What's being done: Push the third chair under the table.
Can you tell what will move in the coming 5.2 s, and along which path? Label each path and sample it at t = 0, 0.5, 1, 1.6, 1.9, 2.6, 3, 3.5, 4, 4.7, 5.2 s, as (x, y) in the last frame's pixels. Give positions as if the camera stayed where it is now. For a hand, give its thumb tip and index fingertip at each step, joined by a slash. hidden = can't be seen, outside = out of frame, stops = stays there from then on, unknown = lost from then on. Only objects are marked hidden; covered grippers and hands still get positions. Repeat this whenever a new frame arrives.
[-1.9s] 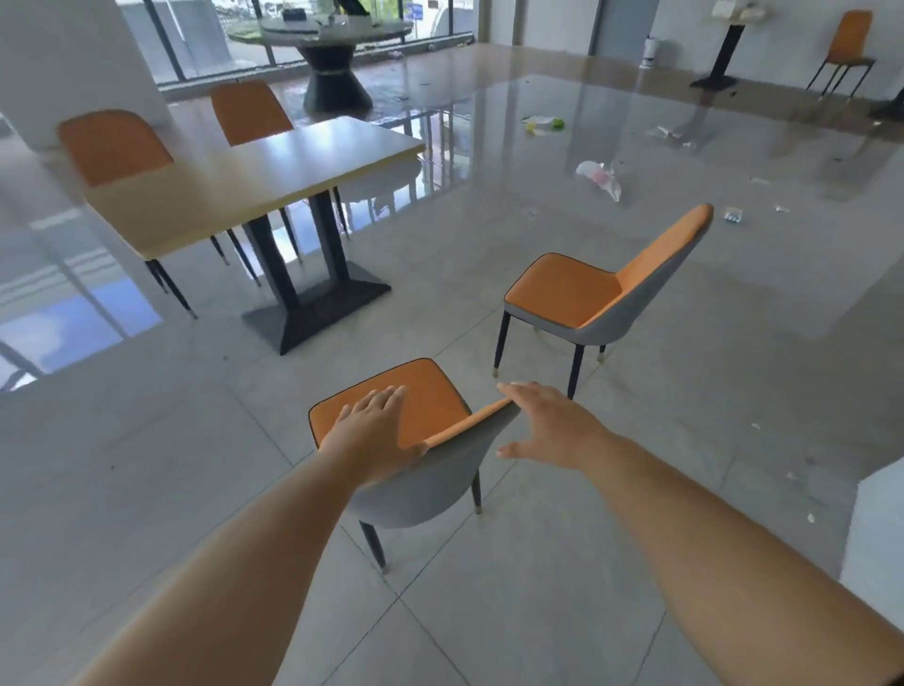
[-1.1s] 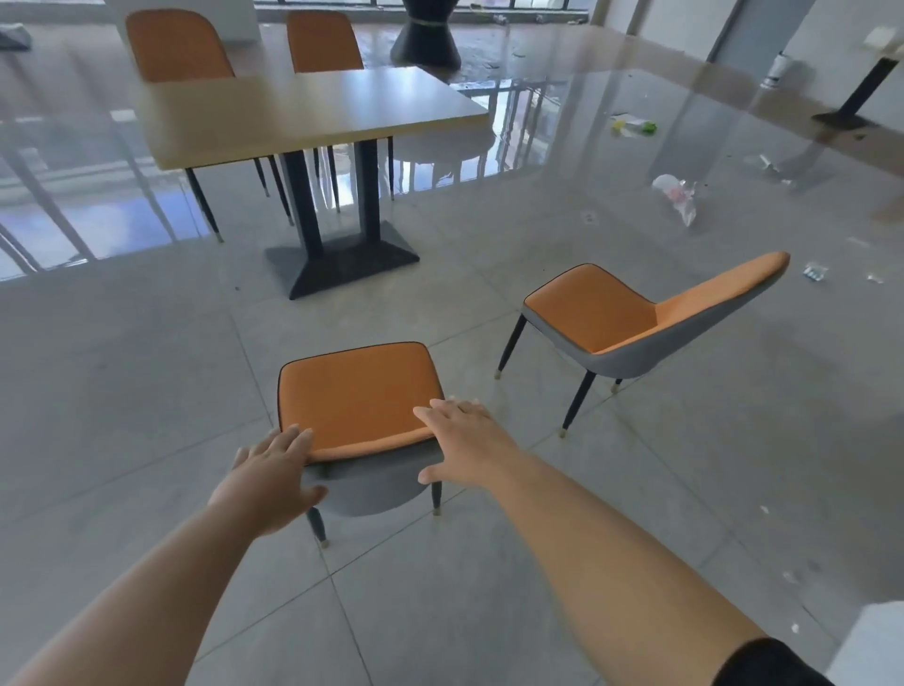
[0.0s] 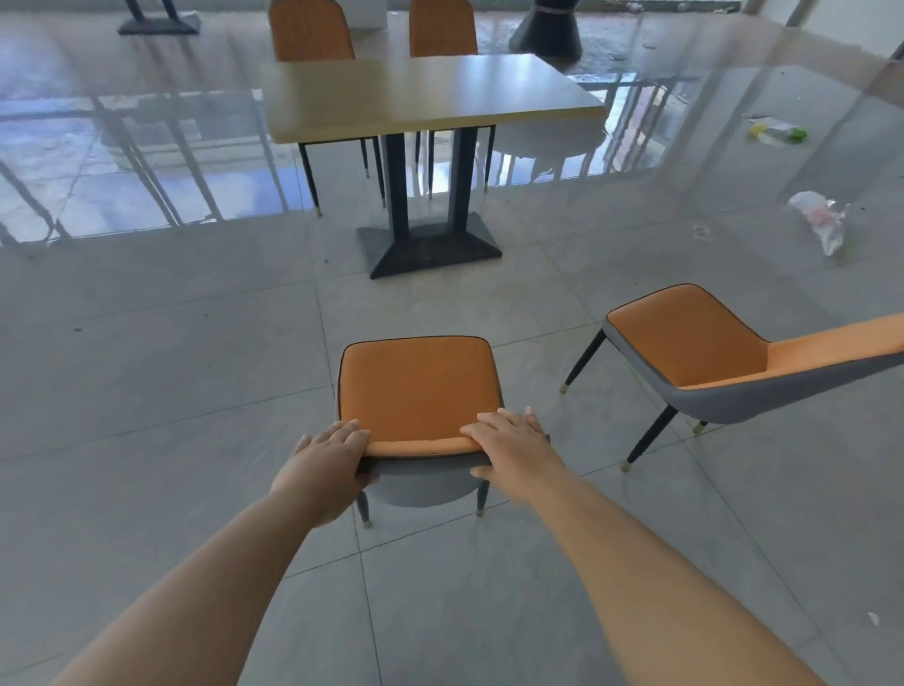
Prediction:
orange and grey chair: (421, 429) (467, 429) (466, 383) (434, 313) (424, 283) (396, 239) (385, 229) (377, 225) (375, 224) (381, 237) (385, 242)
left hand: (378, 464)/(370, 429) (456, 476)/(440, 451) (452, 410)/(439, 389) (420, 312)/(410, 299) (410, 272)/(401, 263) (375, 214)/(368, 206) (358, 200)/(353, 191) (348, 193)/(344, 185) (346, 191)/(343, 184) (352, 201)/(351, 198) (358, 207)/(356, 203)
right hand: (473, 462)/(463, 422) (547, 455)/(539, 417) (535, 393)/(530, 364) (489, 304)/(484, 279) (473, 265)/(468, 243) (431, 209)/(430, 192) (414, 199)/(413, 182) (405, 190)/(404, 174) (409, 188)/(402, 173) (418, 194)/(411, 183) (424, 197)/(417, 186)

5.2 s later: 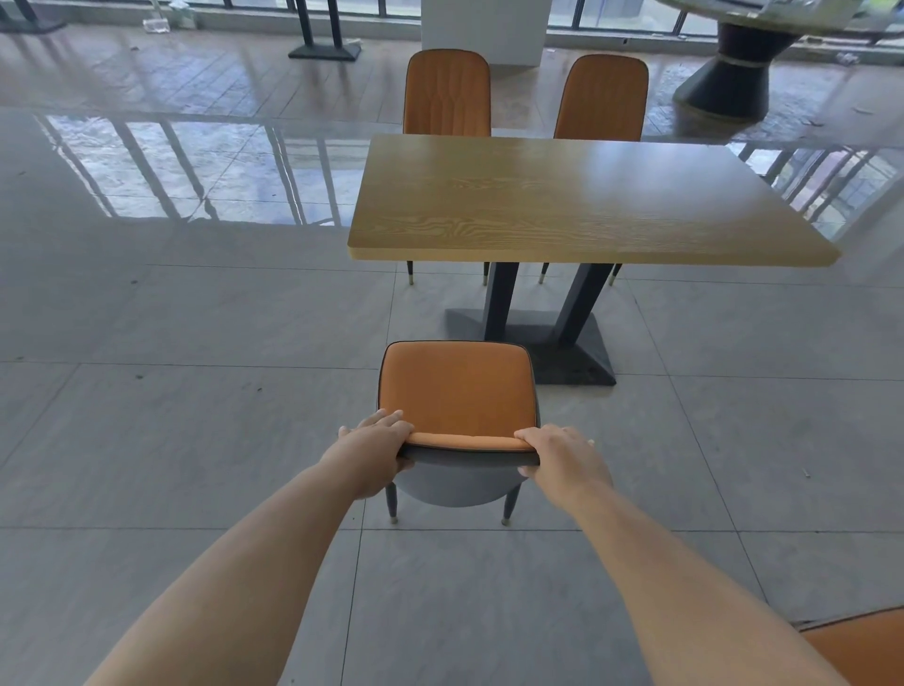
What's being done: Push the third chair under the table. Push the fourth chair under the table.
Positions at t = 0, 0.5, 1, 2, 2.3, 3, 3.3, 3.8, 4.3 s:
left hand: (410, 456)/(413, 435) (414, 458)/(417, 437) (440, 468)/(418, 387) (451, 445)/(424, 356) (449, 443)/(421, 351) (493, 446)/(472, 341) (647, 503)/(634, 377) outside unknown
right hand: (524, 465)/(516, 431) (527, 464)/(519, 430) (501, 474)/(520, 393) (493, 447)/(523, 359) (493, 447)/(529, 354) (542, 449)/(578, 357) (719, 529)/(760, 429) outside unknown

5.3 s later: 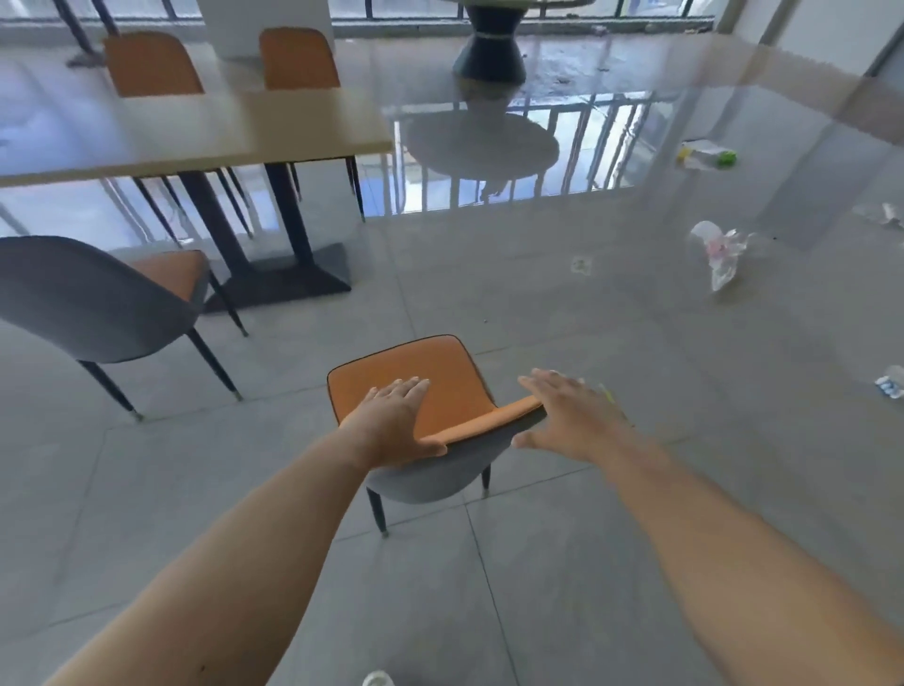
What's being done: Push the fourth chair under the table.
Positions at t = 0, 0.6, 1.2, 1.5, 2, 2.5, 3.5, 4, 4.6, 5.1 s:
orange and grey chair: (431, 417) (431, 417) (428, 419) (429, 416) (422, 401) (394, 378) (333, 306) (301, 283) (297, 250) (293, 240)
left hand: (445, 445)/(427, 372) (481, 475)/(429, 418) (448, 452)/(425, 419) (451, 445)/(429, 420) (450, 419)/(436, 412) (411, 380)/(399, 376) (313, 294)/(304, 288) (265, 267)/(262, 260) (260, 235)/(259, 224) (260, 227)/(263, 217)
right hand: (514, 434)/(523, 369) (531, 457)/(509, 397) (504, 435)/(486, 393) (506, 424)/(485, 394) (501, 395)/(481, 372) (461, 360)/(443, 343) (360, 284)/(351, 268) (315, 265)/(312, 249) (305, 234)/(304, 220) (307, 226)/(305, 213)

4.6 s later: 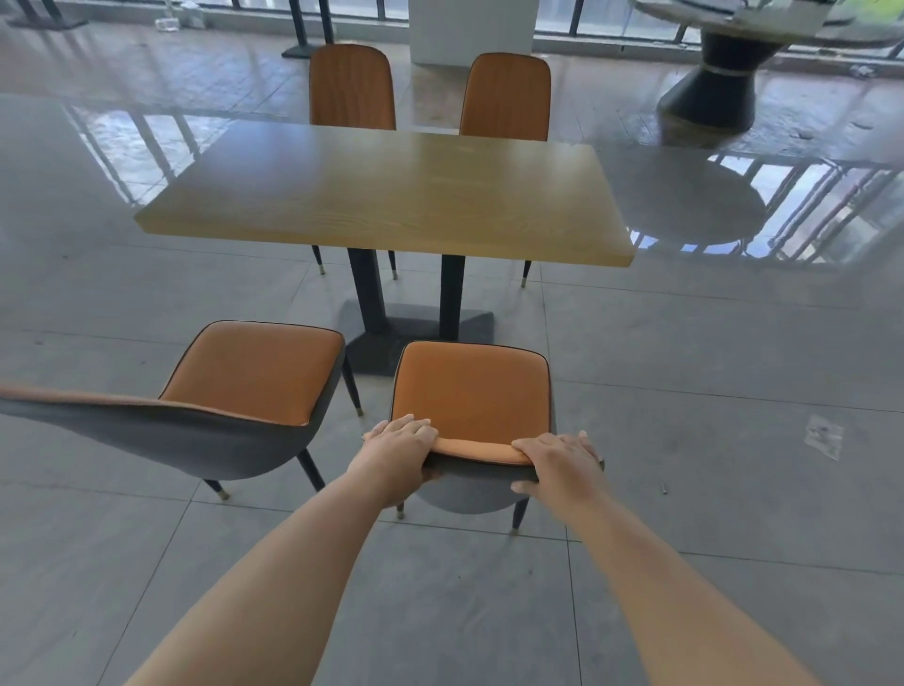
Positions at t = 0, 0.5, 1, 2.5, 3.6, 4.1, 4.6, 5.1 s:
orange and grey chair: (472, 429) (467, 407) (475, 394) (496, 413) (496, 419) (500, 417) stops
left hand: (438, 465)/(438, 428) (440, 443)/(446, 411) (455, 425)/(457, 395) (480, 460)/(474, 397) (484, 466)/(467, 386) (458, 441)/(463, 413) (467, 443)/(473, 413) (461, 439)/(467, 413)
right hand: (512, 482)/(513, 440) (516, 460)/(516, 423) (528, 442)/(526, 417) (542, 469)/(551, 412) (536, 470)/(556, 399) (572, 454)/(561, 436) (582, 457)/(569, 439) (574, 458)/(561, 432)

